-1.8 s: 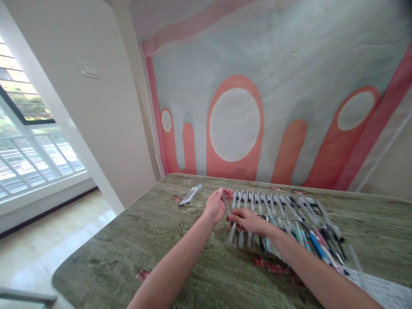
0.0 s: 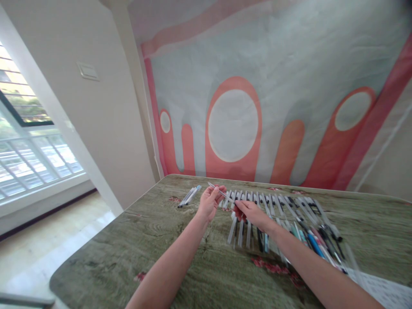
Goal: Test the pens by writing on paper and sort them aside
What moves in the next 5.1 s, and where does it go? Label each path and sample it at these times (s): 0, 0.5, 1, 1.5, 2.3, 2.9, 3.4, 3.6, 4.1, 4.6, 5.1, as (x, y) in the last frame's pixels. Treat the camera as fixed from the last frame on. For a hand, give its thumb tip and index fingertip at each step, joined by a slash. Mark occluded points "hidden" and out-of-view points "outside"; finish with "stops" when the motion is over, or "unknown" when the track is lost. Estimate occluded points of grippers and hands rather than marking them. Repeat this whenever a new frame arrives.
translucent gel pen: (221, 193) (221, 193) (222, 193) (221, 193) (219, 198) (219, 220) (223, 225) stops
left hand: (218, 188)/(218, 188) (217, 188)/(217, 188) (218, 189)/(217, 188) (218, 189)/(216, 190) (216, 191)/(217, 191) (227, 209)/(226, 213) (228, 218)/(230, 218) (227, 218)/(230, 217) (227, 219)/(229, 218) (202, 200)/(206, 196) (196, 200)/(200, 200)
right hand: (236, 201)/(236, 211) (236, 203)/(234, 208) (236, 201)/(234, 209) (234, 205)/(232, 208) (236, 205)/(235, 210) (233, 211)/(233, 212) (233, 220)/(231, 219) (234, 220)/(231, 218) (235, 215)/(232, 215) (237, 212)/(233, 212) (237, 211)/(234, 212)

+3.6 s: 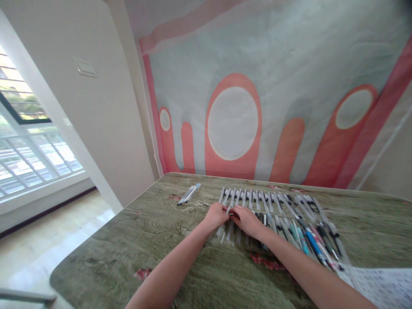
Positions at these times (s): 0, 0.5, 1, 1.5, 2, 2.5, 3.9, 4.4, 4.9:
translucent gel pen: hidden hidden hidden (191, 195) (232, 202) (229, 211) (225, 206) (214, 216) (218, 213)
left hand: (226, 216)/(229, 214) (226, 216)/(228, 216) (201, 198)/(205, 194) (195, 198)/(199, 198) (227, 206)/(232, 202) (234, 200)/(238, 208) (234, 203)/(234, 202) (224, 210)/(222, 211) (228, 206)/(227, 211)
right hand: (233, 217)/(230, 216) (234, 213)/(231, 212) (236, 210)/(232, 210) (236, 209)/(233, 210) (243, 195)/(240, 197) (237, 199)/(233, 202) stops

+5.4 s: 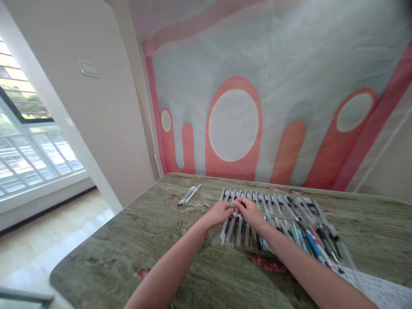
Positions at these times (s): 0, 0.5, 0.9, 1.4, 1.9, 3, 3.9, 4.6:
translucent gel pen: (226, 213) (221, 212) (208, 219) (208, 219) (208, 219) (217, 195) stops
left hand: (233, 210)/(234, 218) (230, 211)/(230, 218) (218, 203)/(219, 207) (218, 205)/(219, 207) (218, 203)/(219, 206) (210, 187)/(211, 188) stops
right hand: (235, 202)/(234, 206) (235, 200)/(234, 203) (227, 209)/(227, 211) (225, 214)/(224, 217) (225, 212)/(224, 214) (229, 206)/(228, 214) (230, 205)/(230, 210) (230, 205)/(230, 211)

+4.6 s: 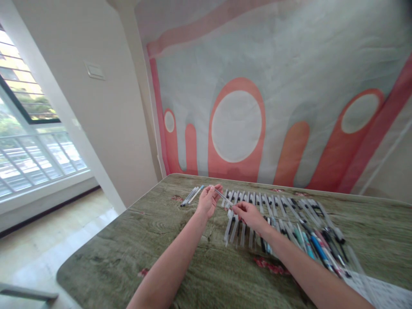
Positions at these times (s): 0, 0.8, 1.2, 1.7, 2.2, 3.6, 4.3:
translucent gel pen: (222, 197) (223, 197) (222, 197) (219, 195) (200, 187) (221, 223) (221, 226)
left hand: (214, 187)/(213, 188) (215, 188)/(213, 189) (214, 188)/(213, 189) (212, 187)/(210, 188) (192, 182)/(192, 184) (227, 211)/(225, 206) (223, 217)/(224, 213)
right hand: (234, 206)/(234, 212) (234, 207)/(234, 210) (235, 206)/(231, 210) (236, 207)/(234, 209) (236, 206)/(236, 211) (231, 215)/(226, 214) (229, 218)/(229, 217)

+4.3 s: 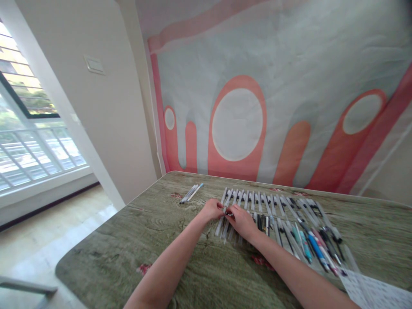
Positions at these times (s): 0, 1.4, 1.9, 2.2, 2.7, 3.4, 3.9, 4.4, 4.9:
white pen: (195, 192) (201, 195) (236, 204) (226, 213) (225, 214) (221, 212) (212, 204) (215, 202) (227, 200)
blue pen cap: (202, 185) (207, 189) (244, 198) (237, 202) (237, 202) hidden hidden (222, 210) (222, 210)
left hand: (222, 215)/(223, 211) (200, 197)/(201, 196) (236, 209)/(239, 208) (239, 203)/(239, 211) (239, 203)/(240, 212) (237, 203)/(235, 203) (218, 209)/(217, 206) (223, 201)/(221, 206) (226, 189)/(230, 187)
right hand: (228, 216)/(228, 215) (232, 211)/(229, 211) (247, 194)/(242, 195) (241, 196)/(236, 200) (242, 197)/(237, 202) (238, 200)/(238, 201) (241, 199)/(238, 202) (241, 199)/(238, 202) (228, 209)/(227, 218)

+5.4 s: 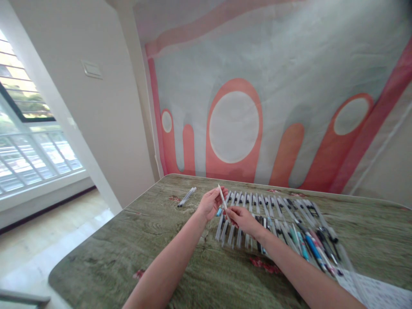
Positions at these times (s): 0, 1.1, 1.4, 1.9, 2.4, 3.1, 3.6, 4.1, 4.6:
white pen: (223, 201) (224, 201) (224, 201) (224, 202) (222, 204) (225, 206) (213, 217) (211, 220) (217, 220)
left hand: (219, 190)/(223, 189) (219, 190)/(221, 189) (218, 190)/(220, 189) (207, 185)/(208, 186) (210, 185)/(211, 187) (222, 194)/(223, 196) (218, 201)/(218, 205) (217, 207)/(215, 207) (215, 208)/(213, 209)

